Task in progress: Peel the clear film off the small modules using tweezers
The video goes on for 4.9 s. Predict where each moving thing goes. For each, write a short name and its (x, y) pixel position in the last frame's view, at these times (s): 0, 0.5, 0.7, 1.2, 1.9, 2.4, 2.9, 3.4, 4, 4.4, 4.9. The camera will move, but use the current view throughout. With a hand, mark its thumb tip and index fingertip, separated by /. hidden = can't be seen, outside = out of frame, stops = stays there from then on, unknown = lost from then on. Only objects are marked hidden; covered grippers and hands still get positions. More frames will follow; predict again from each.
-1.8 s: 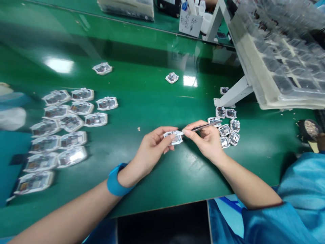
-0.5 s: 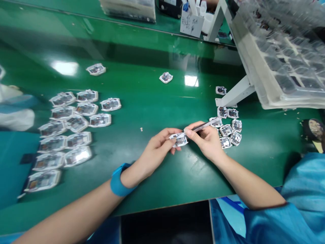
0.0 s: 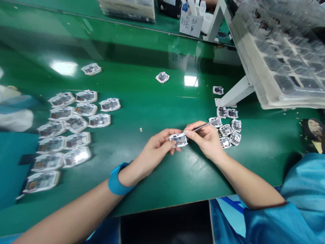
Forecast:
metal tweezers: (199, 127) (199, 128) (199, 128) (200, 127) (199, 131) (202, 142) (201, 131) (199, 134) (200, 132) stops
small white module: (179, 140) (179, 140) (179, 141) (180, 141) (164, 149) (166, 148) (171, 146) (173, 147) (177, 147) (174, 146) (171, 147)
left hand: (180, 140)/(183, 134) (180, 140)/(183, 134) (180, 141)/(182, 134) (176, 133)/(181, 133) (176, 132)/(178, 136) (175, 133)/(177, 138) (177, 134)/(178, 139) (178, 136)/(178, 141) (180, 136)/(178, 140) (176, 136)/(179, 139) (176, 136)/(180, 139)
right hand: (184, 133)/(186, 131) (184, 133)/(186, 132) (183, 133)/(185, 133) (184, 131)/(185, 129) (182, 136)/(184, 134) (183, 142)/(181, 142) (185, 135)/(186, 134) (184, 137)/(184, 138) stops

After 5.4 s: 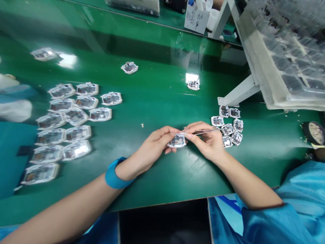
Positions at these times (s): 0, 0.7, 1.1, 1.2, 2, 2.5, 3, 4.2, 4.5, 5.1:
metal tweezers: (200, 132) (200, 133) (201, 130) (201, 132) (204, 132) (201, 144) (192, 152) (179, 145) (184, 144) (200, 130)
small white module: (177, 140) (177, 140) (179, 139) (178, 139) (178, 138) (156, 83) (134, 68) stops
small white module: (193, 85) (193, 85) (193, 85) (193, 85) (193, 85) (193, 85) (193, 85) (176, 79) (175, 93) (170, 135)
left hand: (179, 132)/(181, 136) (180, 133)/(182, 135) (179, 134)/(181, 134) (180, 135)/(181, 134) (185, 143)/(179, 130) (163, 90)/(158, 85) unknown
right hand: (185, 136)/(185, 134) (184, 135)/(183, 135) (186, 133)/(186, 133) (185, 134)/(185, 133) (187, 133)/(186, 131) (185, 143)/(184, 142) (179, 153)/(178, 152) (171, 148)/(173, 147) (175, 148)/(175, 145) (188, 131)/(188, 130)

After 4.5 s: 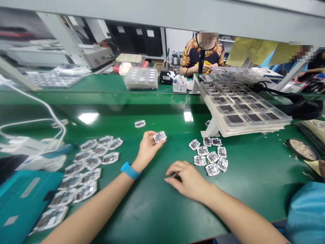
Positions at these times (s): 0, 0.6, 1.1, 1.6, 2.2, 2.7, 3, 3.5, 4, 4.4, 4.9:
metal tweezers: (173, 175) (182, 160) (182, 158) (182, 158) (181, 158) (182, 158) (182, 158) (181, 157) (182, 161) (181, 163) (186, 157)
small white module: (159, 137) (156, 165) (158, 167) (157, 167) (156, 167) (160, 168) (161, 168) (162, 167) (161, 169) (159, 170) (163, 166)
left hand: (165, 139)/(157, 134) (166, 165)/(167, 159) (167, 169)/(170, 162) (168, 167)/(171, 163) (168, 167)/(169, 162) (170, 171)/(171, 165) (171, 172)/(171, 165) (171, 172)/(172, 164) (168, 169)/(170, 163) (166, 165)/(169, 164) (163, 163)/(170, 162)
right hand: (165, 180)/(166, 178) (173, 162)/(174, 161) (170, 162)/(174, 162) (171, 163)/(173, 161) (171, 162)/(174, 161) (169, 163)/(174, 162) (168, 163)/(173, 163) (169, 161)/(174, 162) (170, 163)/(173, 164) (170, 165)/(171, 166) (173, 162)/(175, 160)

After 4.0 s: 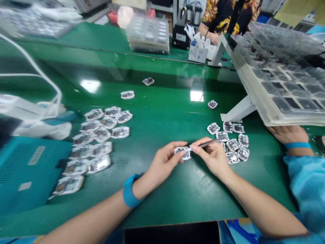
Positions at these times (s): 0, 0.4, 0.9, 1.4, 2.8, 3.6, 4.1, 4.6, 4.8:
metal tweezers: (204, 145) (203, 148) (209, 142) (203, 144) (204, 142) (204, 144) (207, 149) stops
small white module: (148, 81) (148, 81) (148, 81) (148, 81) (148, 81) (148, 81) (148, 81) (148, 81) (114, 63)
left hand: (187, 152)/(187, 145) (184, 148)/(186, 146) (183, 145)/(188, 144) (188, 149)/(190, 147) (188, 156)/(192, 148) (186, 154)/(189, 146) (181, 135)/(176, 121) (125, 86)/(110, 79) (127, 82)/(112, 71)
right hand: (190, 146)/(192, 146) (190, 149)/(190, 149) (194, 145)/(195, 143) (190, 148)/(191, 147) (190, 146)/(193, 145) (191, 146)/(193, 146) (195, 151)/(196, 149) stops

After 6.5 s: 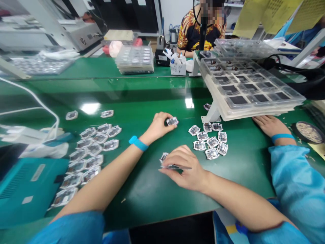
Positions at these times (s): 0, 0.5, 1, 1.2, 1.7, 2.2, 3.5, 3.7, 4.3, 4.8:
metal tweezers: (176, 167) (180, 159) (183, 142) (184, 144) (181, 151) (182, 144) (182, 156) (181, 152) (178, 150) (180, 148)
small white module: (172, 121) (188, 140) stops
left hand: (175, 127)/(173, 121) (177, 155)/(178, 136) (170, 166)/(167, 157) (167, 164)/(163, 152) (164, 157)/(168, 152) (162, 153)/(168, 150) (164, 152)/(168, 155) (164, 152)/(168, 155) (166, 153)/(171, 154) (166, 153)/(171, 156)
right hand: (160, 170)/(162, 168) (165, 161)/(167, 161) (174, 143)/(177, 143) (172, 146)/(175, 146) (169, 153)/(169, 152) (172, 146)/(175, 145) (166, 158)/(164, 160) (167, 156)/(168, 155) (166, 155)/(167, 154) (167, 153)/(170, 153)

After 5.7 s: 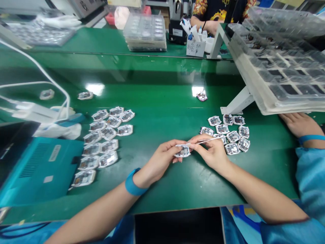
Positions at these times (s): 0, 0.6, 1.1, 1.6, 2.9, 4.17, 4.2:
metal tweezers: (205, 141) (205, 151) (207, 158) (211, 156) (205, 143) (208, 134) (208, 134)
small white module: (182, 150) (178, 127) (169, 109) (161, 93) stops
small white module: (202, 97) (202, 97) (202, 97) (192, 103) (185, 147) (184, 145) (184, 145)
left hand: (187, 146)/(189, 146) (182, 130)/(179, 123) (189, 100)/(184, 84) (195, 109)/(189, 100) (187, 150)/(190, 139) (184, 142)/(188, 138) (184, 141)/(188, 138)
right hand: (189, 144)/(189, 145) (191, 152)/(191, 150) (190, 158)/(192, 156) (194, 154)/(196, 153) (192, 143)/(192, 144) (192, 139)/(194, 139) (193, 139)/(195, 139)

